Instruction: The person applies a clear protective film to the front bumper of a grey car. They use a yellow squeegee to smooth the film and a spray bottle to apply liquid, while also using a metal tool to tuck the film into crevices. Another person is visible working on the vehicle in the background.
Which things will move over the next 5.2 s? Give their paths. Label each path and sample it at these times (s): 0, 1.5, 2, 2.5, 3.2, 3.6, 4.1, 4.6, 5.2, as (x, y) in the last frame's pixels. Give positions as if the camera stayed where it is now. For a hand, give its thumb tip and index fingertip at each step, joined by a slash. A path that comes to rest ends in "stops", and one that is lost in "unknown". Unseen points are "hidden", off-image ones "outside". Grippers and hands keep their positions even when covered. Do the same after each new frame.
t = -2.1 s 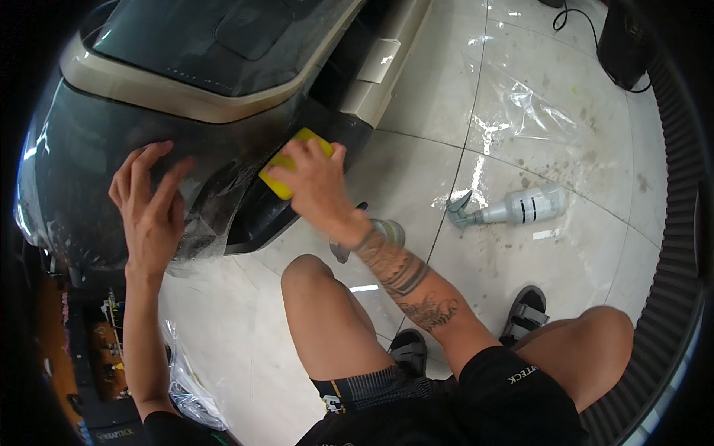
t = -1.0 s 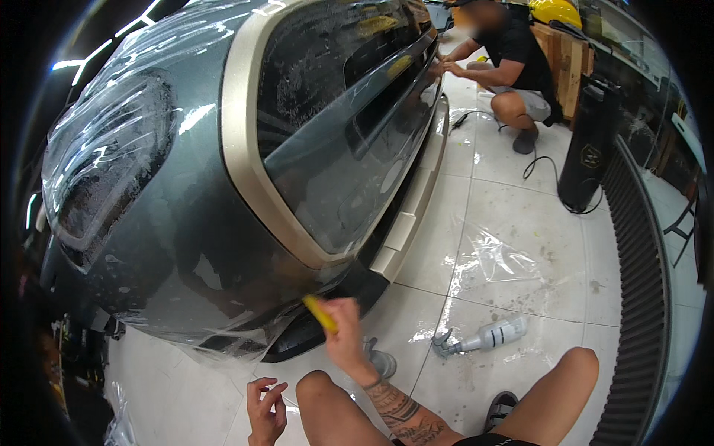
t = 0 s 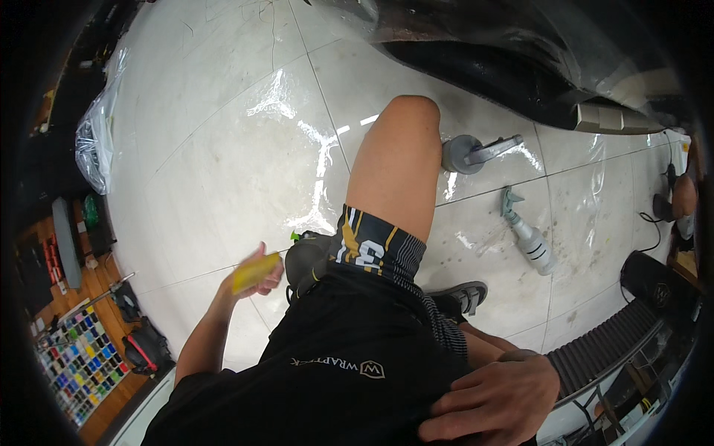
left hand: (264, 251)/(271, 279) (640, 141)/(651, 145) (653, 145)/(664, 155) unknown
right hand: outside (660, 222)/(663, 212) (655, 220)/(658, 209) unknown

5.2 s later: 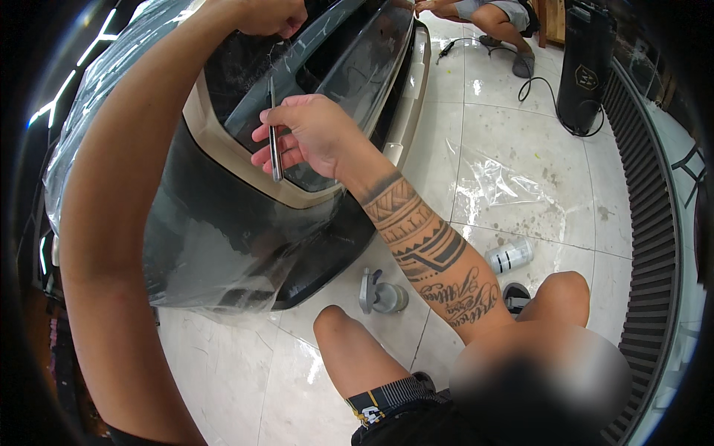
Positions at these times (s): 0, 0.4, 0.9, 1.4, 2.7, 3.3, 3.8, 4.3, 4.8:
slim metal utility knife: (273, 128) (291, 153) (318, 176) (337, 185) (379, 151) (385, 133) (389, 105) (403, 96) (412, 79)
large clear protective film sheet: (240, 195) (245, 199) (273, 196) (310, 191) (349, 156) (370, 135) (379, 129) (374, 129) (378, 119)
left hand: (283, 37)/(281, 38) (298, 52)/(303, 51) (325, 81)/(328, 73) (341, 114)/(346, 104) (355, 78)/(356, 78) (368, 82)/(372, 84) stops
right hand: (265, 113)/(268, 124) (278, 149)/(294, 161) (311, 184)/(324, 193) (339, 197)/(352, 203) (387, 150)/(392, 145) (396, 125)/(394, 119) (400, 105)/(395, 100) (407, 79)/(404, 81) (414, 64)/(416, 68)

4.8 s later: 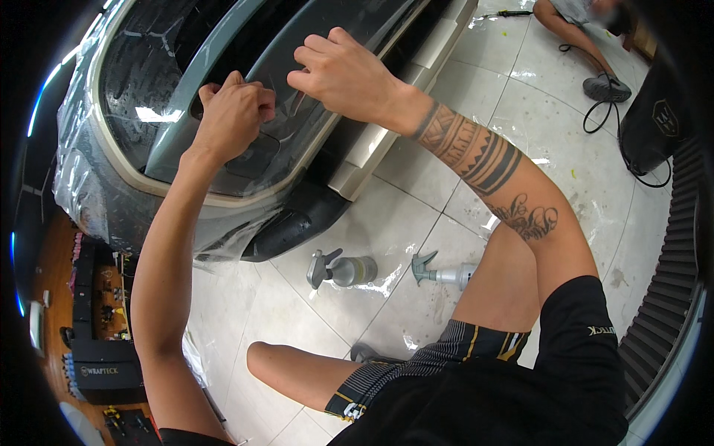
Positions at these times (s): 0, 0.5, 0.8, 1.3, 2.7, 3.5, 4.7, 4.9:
slim metal utility knife: (299, 104) (360, 50) (404, 21) (276, 133) hidden (140, 104) outside hidden
large clear protective film sheet: (245, 173) (242, 172) (245, 179) (215, 215) (182, 234) stops
clear film offcut: hidden hidden hidden hidden (225, 200) (212, 137) (325, 1) outside
left hand: (253, 113)/(259, 117) (256, 113)/(260, 114) (260, 124)/(273, 121) (231, 165)/(247, 165) (205, 217)/(217, 216) (198, 122)/(192, 117) (109, 163)/(100, 140) (97, 210)/(81, 196)
right hand: (305, 79)/(312, 82) outside (398, 44)/(393, 62) (262, 165)/(275, 148) (220, 177)/(230, 186) (150, 135)/(155, 116) outside outside

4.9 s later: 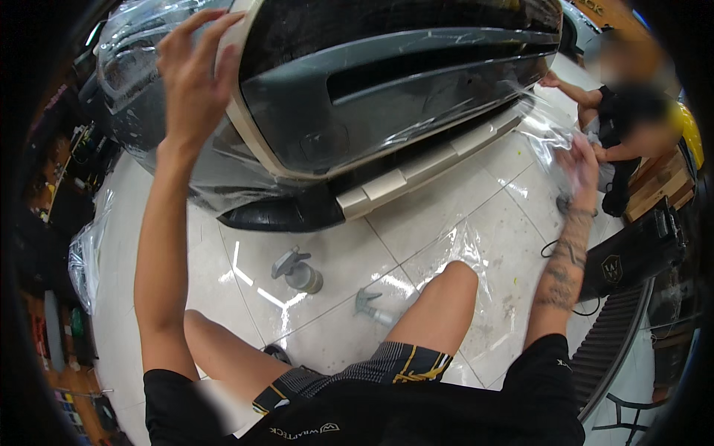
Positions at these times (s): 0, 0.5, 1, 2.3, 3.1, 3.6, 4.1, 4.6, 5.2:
grey spray bottle with yellow label: (300, 275) (300, 275) (300, 275) (301, 258) (295, 272) (294, 260) (304, 237) (308, 236) (310, 248)
large clear protective film sheet: (279, 145) (279, 145) (259, 182) (234, 167) (248, 167) (235, 170) (246, 179) (245, 182) (256, 165)
left hand: (231, 44)/(247, 15) (299, 237)/(302, 231) (274, 200)/(276, 194) (257, 197)/(256, 190) (249, 190)/(248, 187) (238, 189)/(243, 182) (246, 192)/(253, 192) (246, 195)/(251, 195) (263, 189)/(271, 183)
right hand: (581, 142)/(575, 137) (485, 300)/(484, 292) (350, 285)/(359, 251) (277, 250)/(284, 227) (276, 265)/(287, 250) (269, 241)/(277, 227) (271, 212)/(278, 201) (275, 214)/(279, 202) (288, 229)/(306, 212)

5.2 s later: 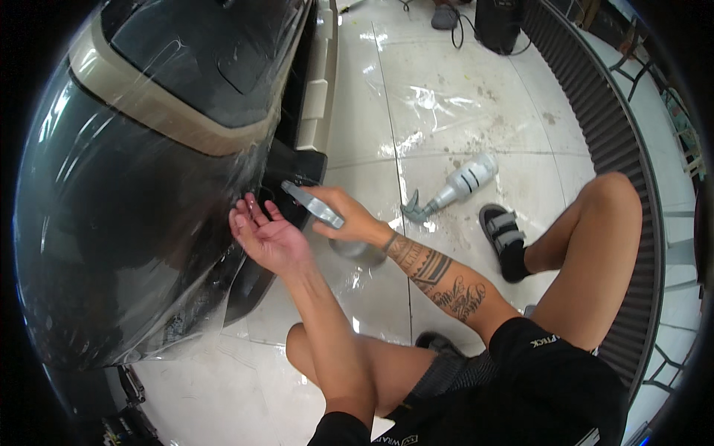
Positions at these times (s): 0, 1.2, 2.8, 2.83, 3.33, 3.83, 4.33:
grey spray bottle with yellow label: (348, 231) (359, 239) (409, 275) stops
large clear protective film sheet: (195, 173) (199, 147) (206, 168) (206, 159) (207, 164) (215, 173) (224, 191)
left hand: (236, 223)/(236, 212) (243, 186)/(253, 170) (253, 177)/(260, 181) (251, 177)/(258, 180) (230, 208)/(237, 209) (263, 194)/(256, 205) (259, 203)/(265, 215)
right hand: (313, 231)/(305, 191) (328, 139)/(297, 154) (329, 163)/(319, 169) (294, 132)/(290, 145) (281, 139)/(286, 141) (277, 153)/(283, 155) (277, 160)/(281, 163)

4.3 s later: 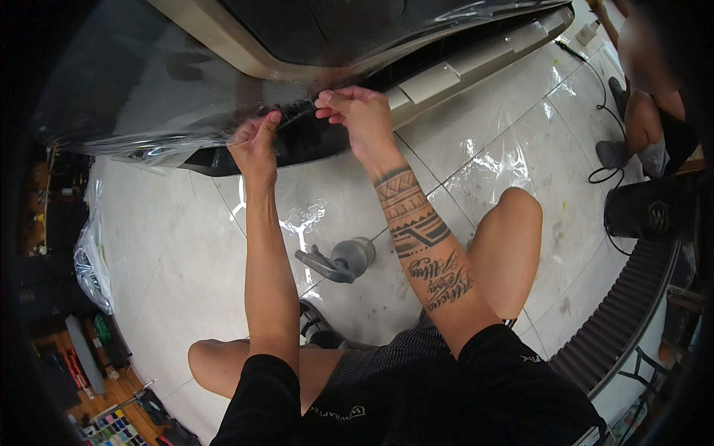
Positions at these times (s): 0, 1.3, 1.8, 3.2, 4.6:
large clear protective film sheet: (257, 78) (300, 49) (317, 32) (259, 12) (254, 33)
left hand: (276, 113)/(274, 124) (300, 99)/(296, 105) (309, 86)/(304, 92) (293, 90)/(288, 97) (292, 94)/(288, 100)
right hand: (324, 93)/(325, 98) (423, 55)/(423, 53) (416, 54)/(417, 56) (474, 17)/(472, 18) (389, 52)/(389, 56)

